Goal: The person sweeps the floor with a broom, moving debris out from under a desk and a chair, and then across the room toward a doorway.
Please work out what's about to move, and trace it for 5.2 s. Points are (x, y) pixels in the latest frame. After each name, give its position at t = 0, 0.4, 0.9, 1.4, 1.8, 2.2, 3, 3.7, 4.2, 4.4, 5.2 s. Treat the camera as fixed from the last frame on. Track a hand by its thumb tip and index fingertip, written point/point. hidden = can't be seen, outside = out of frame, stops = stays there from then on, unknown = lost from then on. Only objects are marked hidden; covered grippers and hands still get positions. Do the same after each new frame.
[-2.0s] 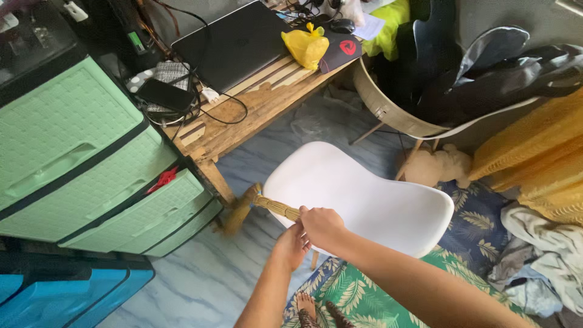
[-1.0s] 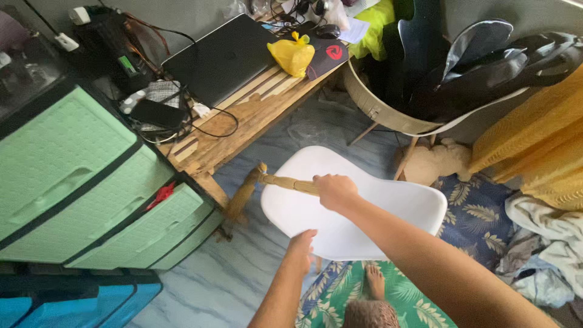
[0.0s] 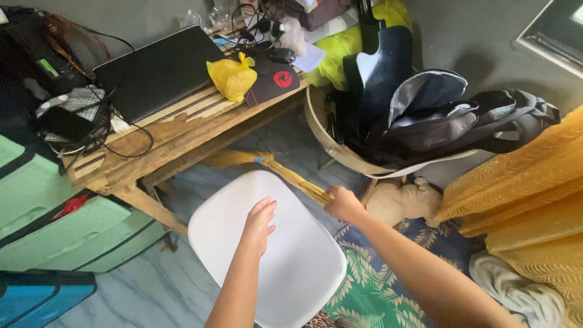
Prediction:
straw broom: (275, 166) (303, 154) (310, 156) (294, 199) (286, 169) (313, 180) (321, 162) (297, 151) (281, 159) (260, 167) (210, 191)
long whitish plastic wrapper: hidden hidden hidden hidden hidden hidden hidden (275, 159) (243, 162) (234, 172) hidden
left hand: (274, 205)/(270, 200) (272, 199)/(270, 195) (272, 202)/(270, 199) (274, 203)/(274, 200) (324, 199)/(322, 180) (317, 198)/(319, 187) (314, 190)/(317, 181) (304, 186)/(305, 174) (284, 188)/(283, 177) (279, 190)/(274, 178) (238, 196)/(234, 180)
right hand: (327, 211)/(327, 195) (341, 218)/(347, 202) (329, 202)/(333, 193) (308, 211)/(309, 210) (320, 190)/(320, 185) (315, 192)/(315, 197) (317, 179)/(321, 174) (325, 187)/(327, 180) (293, 169)/(293, 170) (281, 171)/(282, 172) (240, 179)/(241, 180)

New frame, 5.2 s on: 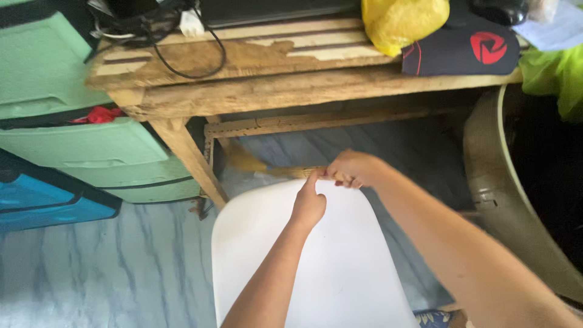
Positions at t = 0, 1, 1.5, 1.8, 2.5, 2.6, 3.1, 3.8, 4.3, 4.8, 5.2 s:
straw broom: (282, 171) (356, 147) (444, 247) (431, 262) (433, 291) (454, 318) (486, 201) (381, 188) (339, 157) (329, 193) (369, 249)
white plastic chair with wooden legs: (308, 264) (308, 264) (308, 264) (308, 264) (308, 264) (308, 264) (308, 264) (308, 264) (308, 264) (308, 264) (320, 305)
left hand: (318, 198)/(322, 172) (405, 198)/(410, 165) (460, 302)/(462, 273) (481, 314)/(483, 315) outside (465, 310)/(457, 308) (507, 259)/(522, 248) (409, 226)/(416, 222) (379, 211)/(387, 224) (332, 259)/(327, 264) outside
right hand: (332, 175)/(332, 177) (431, 172)/(430, 181) (467, 288)/(457, 288) outside outside (492, 326)/outside (528, 263)/(524, 272) (419, 223)/(415, 235) (377, 248)/(386, 236) outside outside

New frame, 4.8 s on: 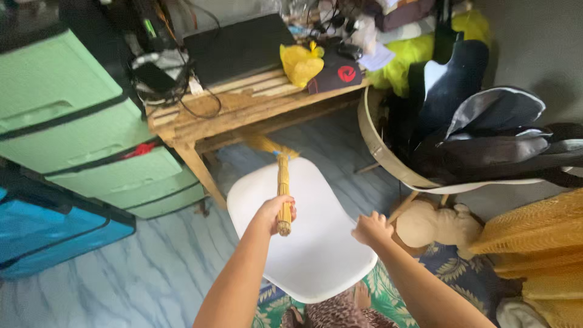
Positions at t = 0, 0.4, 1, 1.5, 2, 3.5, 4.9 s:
straw broom: (283, 169) (298, 180) (312, 187) (314, 178) (319, 160) (332, 110) (267, 158)
white plastic chair with wooden legs: (302, 232) (296, 235) (297, 230) (292, 205) (303, 185) (322, 135) (317, 135)
left hand: (291, 196)/(290, 199) (309, 212)/(306, 214) (326, 218)/(323, 222) (330, 201)/(328, 204) (336, 182)/(334, 186) (347, 127)/(344, 131) (298, 183)/(302, 183)
right hand: (355, 232)/(361, 222) (357, 247)/(352, 247) (352, 259)/(345, 254) (344, 219)/(341, 216) (356, 185)/(355, 185) (369, 127)/(368, 128) (288, 179)/(285, 178)

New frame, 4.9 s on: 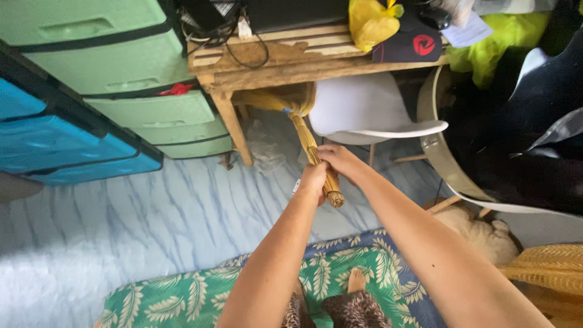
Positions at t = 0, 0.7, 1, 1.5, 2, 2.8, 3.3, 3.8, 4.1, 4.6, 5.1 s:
straw broom: (301, 128) (295, 185) (298, 187) (335, 197) (366, 215) (295, 225) (334, 238) (270, 226) (278, 176) (265, 134) (269, 184)
crumpled clear plastic bag: (267, 150) (267, 150) (267, 150) (267, 150) (267, 150) (267, 150) (267, 150) (267, 150) (267, 150) (267, 150) (247, 163)
small white paper tag: (297, 186) (297, 186) (297, 186) (297, 186) (297, 186) (200, 239) (191, 254) stops
left hand: (328, 161)/(331, 163) (327, 207)/(333, 211) (335, 211)/(339, 211) (374, 233)/(374, 233) (376, 238)/(375, 246) (349, 263)/(350, 266) (341, 261)/(342, 267) (304, 257)/(306, 261) (312, 226)/(317, 228) (277, 162)/(284, 164) (286, 203)/(291, 206)
right hand: (319, 155)/(315, 153) (337, 214)/(331, 218) (338, 217)/(341, 215) (386, 260)/(386, 244) (369, 268)/(372, 261) (343, 280)/(345, 275) (338, 284)/(338, 285) (289, 274)/(283, 272) (307, 244)/(306, 231) (274, 166)/(283, 161) (288, 216)/(292, 212)

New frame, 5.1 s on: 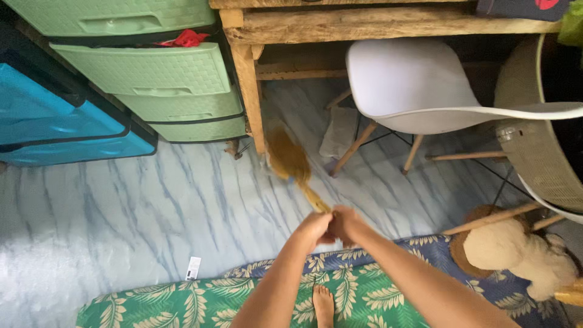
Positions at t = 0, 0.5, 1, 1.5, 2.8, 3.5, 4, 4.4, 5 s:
straw broom: (305, 189) (262, 237) (343, 159) (342, 155) (326, 169) (229, 179) (233, 187) (230, 165) (197, 189)
crumpled clear plastic bag: (271, 160) (249, 194) (132, 211) stops
small brown toy animal: (233, 149) (233, 149) (233, 149) (233, 149) (233, 149) (233, 149) (226, 157) (220, 164) (169, 175)
left hand: (330, 215)/(335, 220) (324, 258)/(331, 265) (385, 219)/(396, 218) (342, 186)/(349, 183) (348, 214)/(359, 203) (316, 227)/(321, 224) (266, 226)/(268, 222) (294, 215)/(296, 210) (238, 222)/(241, 220)
right hand: (331, 234)/(335, 227) (339, 278)/(331, 267) (398, 245)/(399, 228) (344, 191)/(343, 195) (355, 220)/(353, 217) (297, 246)/(294, 241) (256, 224)/(261, 228) (276, 219)/(280, 216) (231, 224)/(234, 226)

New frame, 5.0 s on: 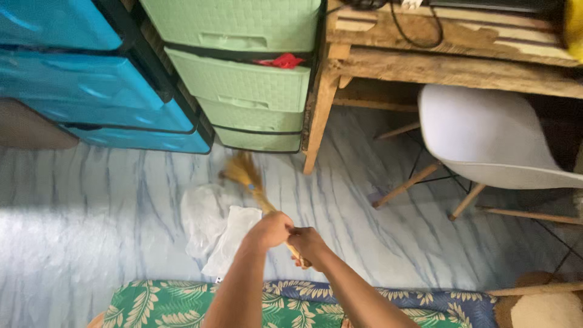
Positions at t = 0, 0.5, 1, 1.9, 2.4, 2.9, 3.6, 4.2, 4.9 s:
straw broom: (258, 194) (306, 174) (218, 228) (362, 211) (258, 260) (139, 251) (314, 201) (225, 214) (263, 171)
long whitish plastic wrapper: (231, 239) (231, 239) (210, 257) (105, 256) stops
small white paper tag: (228, 272) (228, 272) (228, 272) (228, 272) (228, 272) (158, 264) stops
small brown toy animal: (224, 174) (196, 172) stops
left hand: (290, 232)/(291, 231) (330, 214)/(330, 220) (258, 247)/(258, 252) (386, 264)/(394, 268) (281, 243)/(287, 244) (198, 246)/(196, 253) (351, 227)/(353, 232) (251, 233)/(255, 236) (318, 221)/(310, 209)
right hand: (286, 234)/(286, 236) (324, 238)/(320, 234) (250, 253)/(249, 263) (379, 276)/(378, 276) (273, 273)/(267, 283) (192, 252)/(186, 266) (347, 243)/(347, 249) (248, 238)/(246, 246) (323, 226)/(313, 216)

